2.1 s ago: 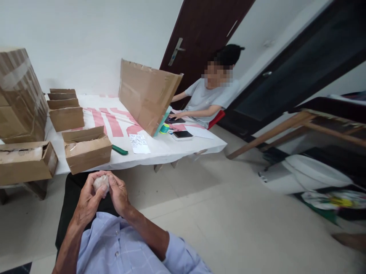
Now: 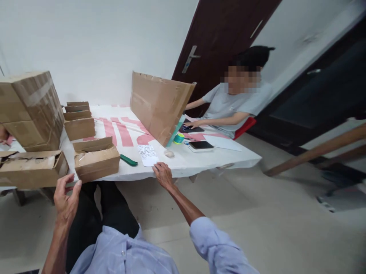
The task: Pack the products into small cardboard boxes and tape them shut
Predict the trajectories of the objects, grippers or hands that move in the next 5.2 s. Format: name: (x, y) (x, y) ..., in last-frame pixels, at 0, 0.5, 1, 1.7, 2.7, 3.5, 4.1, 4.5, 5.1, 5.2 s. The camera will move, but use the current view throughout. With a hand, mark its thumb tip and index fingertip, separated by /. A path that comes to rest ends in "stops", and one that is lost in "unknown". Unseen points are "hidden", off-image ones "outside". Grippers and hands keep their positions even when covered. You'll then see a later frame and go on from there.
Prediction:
small open cardboard box: (97, 160) (98, 161) (90, 164) (100, 164) (99, 173) (102, 171) (97, 161) (91, 147) stops
pack of wet wipes: hidden hidden hidden hidden (100, 173) (99, 159) (97, 142) (97, 171) (88, 168) (88, 168)
left hand: (81, 180)/(77, 175) (86, 161)/(82, 154) (70, 165)/(71, 158) (84, 165)/(83, 161) (90, 190)/(83, 161) (90, 192)/(82, 161) (90, 168)/(80, 149) (95, 182)/(90, 150) (72, 164)/(78, 161) (72, 165)/(78, 163)
right hand: (155, 167)/(153, 166) (118, 160)/(116, 153) (108, 184)/(105, 169) (119, 168)/(121, 160) (107, 172)/(106, 170) unknown

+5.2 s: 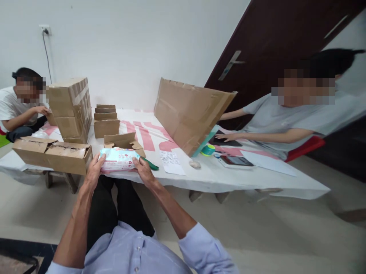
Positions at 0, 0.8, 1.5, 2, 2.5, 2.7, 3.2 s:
small open cardboard box: (122, 142) (122, 142) (122, 142) (123, 150) (122, 151) (118, 147) (107, 140)
pack of wet wipes: (119, 159) (120, 142) (116, 148) (112, 124) (120, 125) (120, 125) hidden
right hand: (132, 156)/(127, 157) (137, 143)/(130, 137) (137, 155)/(137, 143) (135, 154)/(136, 142) (133, 159)/(135, 148) (128, 155)/(131, 145) (123, 155)/(125, 145)

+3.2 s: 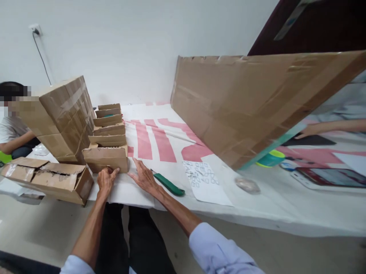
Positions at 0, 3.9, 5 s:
small open cardboard box: (107, 155) (111, 123) (107, 125)
green utility knife: (169, 184) (169, 184) (160, 180)
left hand: (118, 169)/(114, 174) (118, 133)/(116, 136) (107, 197)/(110, 191)
right hand: (130, 173)/(131, 159) (125, 121)/(126, 124) (166, 184)/(164, 180)

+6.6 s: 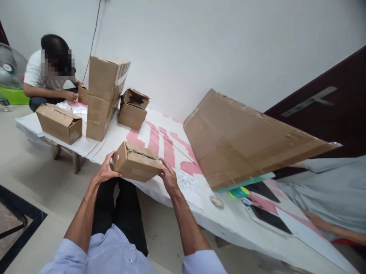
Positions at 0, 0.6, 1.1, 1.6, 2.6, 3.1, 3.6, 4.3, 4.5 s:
small cardboard box with purple item: (137, 162) (142, 162) (141, 159) (141, 160) (143, 161) (142, 161) (143, 156) (146, 159) (145, 160)
left hand: (121, 175)/(116, 151) (131, 178)/(127, 151) (140, 178)/(133, 151) (142, 179)/(134, 152) (142, 180)/(135, 153) (142, 180)/(135, 153) (148, 176)/(140, 149) (147, 179)/(141, 152) (145, 180)/(140, 153)
right hand: (161, 164)/(158, 158) (173, 158)/(169, 154) (141, 158)/(140, 159) (141, 159)/(141, 162) (142, 159)/(142, 161) (142, 159)/(143, 161) (145, 153)/(144, 152) (147, 158)/(146, 159) (146, 159)/(146, 161)

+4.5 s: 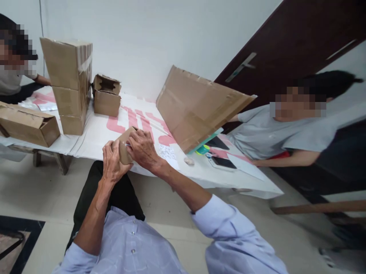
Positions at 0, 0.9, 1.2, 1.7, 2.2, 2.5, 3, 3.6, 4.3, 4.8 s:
small cardboard box with purple item: (127, 145) (129, 147) (129, 147) (129, 147) (130, 148) (130, 148) (130, 148) (131, 148) (125, 144) (118, 144)
small white sticker: hidden (123, 148) (124, 148) (124, 148) (124, 149) (125, 149) (126, 150) (126, 151) (171, 133) (184, 155)
left hand: (130, 163)/(120, 140) (130, 165)/(121, 141) (130, 165)/(122, 141) (132, 165)/(123, 142) (131, 164)/(123, 141) (131, 165)/(124, 142) (131, 165)/(123, 142) (131, 165)/(123, 142) (120, 161)/(111, 138) (112, 159)/(100, 139)
right hand: (127, 144)/(128, 145) (129, 145)/(130, 148) (129, 144)/(130, 147) (133, 143)/(132, 146) (130, 144)/(131, 148) (133, 143)/(132, 146) (132, 143)/(132, 146) (132, 145)/(133, 150) (169, 136)/(169, 140) (178, 156)/(176, 158)

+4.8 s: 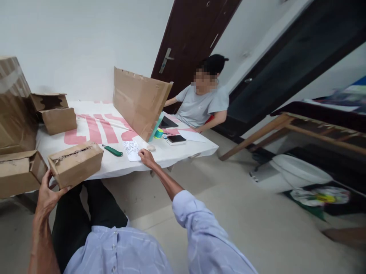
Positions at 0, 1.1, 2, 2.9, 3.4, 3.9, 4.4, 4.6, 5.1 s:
small cardboard box with purple item: (76, 164) (76, 164) (77, 166) (78, 173) (79, 175) (79, 175) stops
left hand: (71, 185)/(54, 168) (73, 186)/(56, 169) (74, 187)/(56, 170) (63, 179)/(57, 170) (67, 185)/(60, 169) (69, 187)/(59, 172) (71, 191)/(58, 173) (72, 191)/(59, 172) (74, 191)/(61, 173)
right hand: (140, 153)/(139, 156) (134, 152)/(132, 154) (134, 153)/(132, 155) (99, 165)/(101, 162) (99, 172)/(101, 166) (119, 162)/(121, 161) (117, 160)/(117, 158) (116, 158)/(116, 158) (115, 152)/(113, 153)

